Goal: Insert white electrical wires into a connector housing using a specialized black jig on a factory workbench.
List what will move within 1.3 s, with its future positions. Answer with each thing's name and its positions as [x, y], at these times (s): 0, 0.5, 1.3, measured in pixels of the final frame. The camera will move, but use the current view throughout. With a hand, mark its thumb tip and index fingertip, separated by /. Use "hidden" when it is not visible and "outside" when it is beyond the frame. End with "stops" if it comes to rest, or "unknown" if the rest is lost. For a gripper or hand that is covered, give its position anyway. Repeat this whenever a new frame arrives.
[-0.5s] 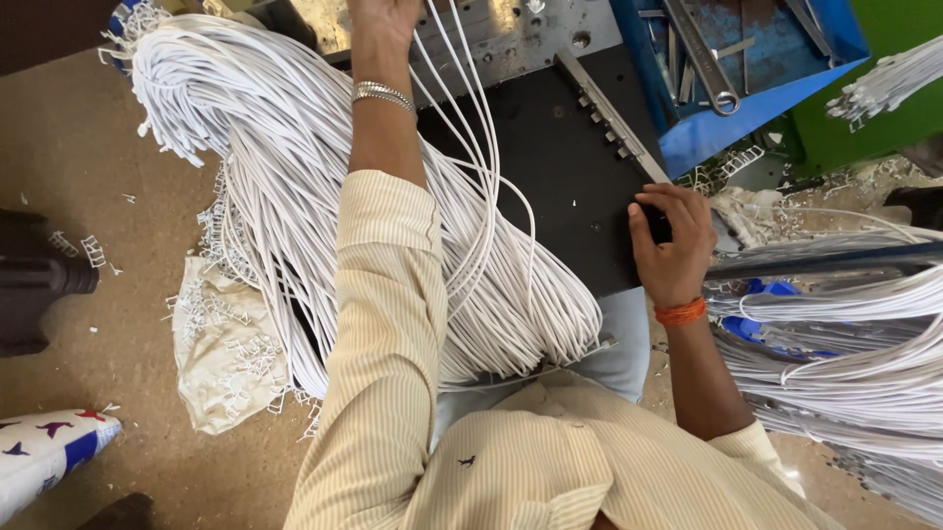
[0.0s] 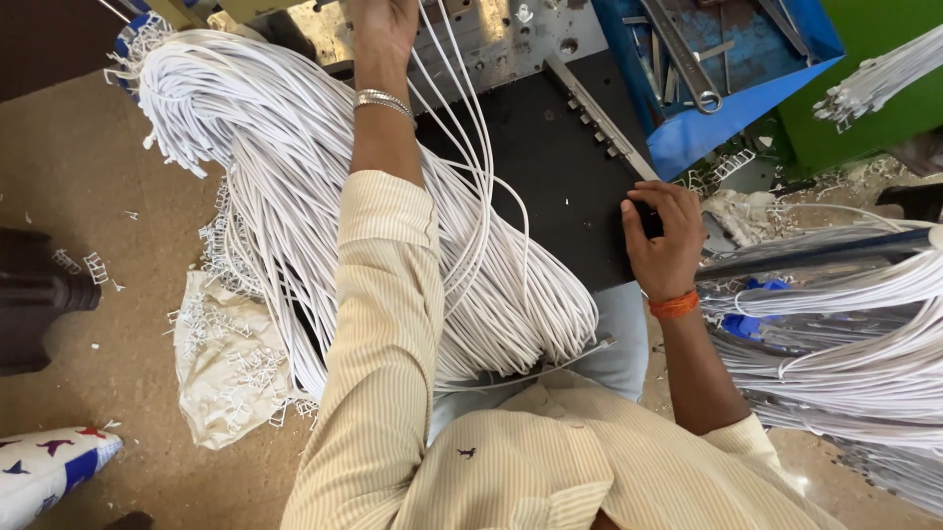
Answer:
right hand: [628, 204]/[635, 197] [633, 202]/[640, 195] [617, 295]/[602, 243]

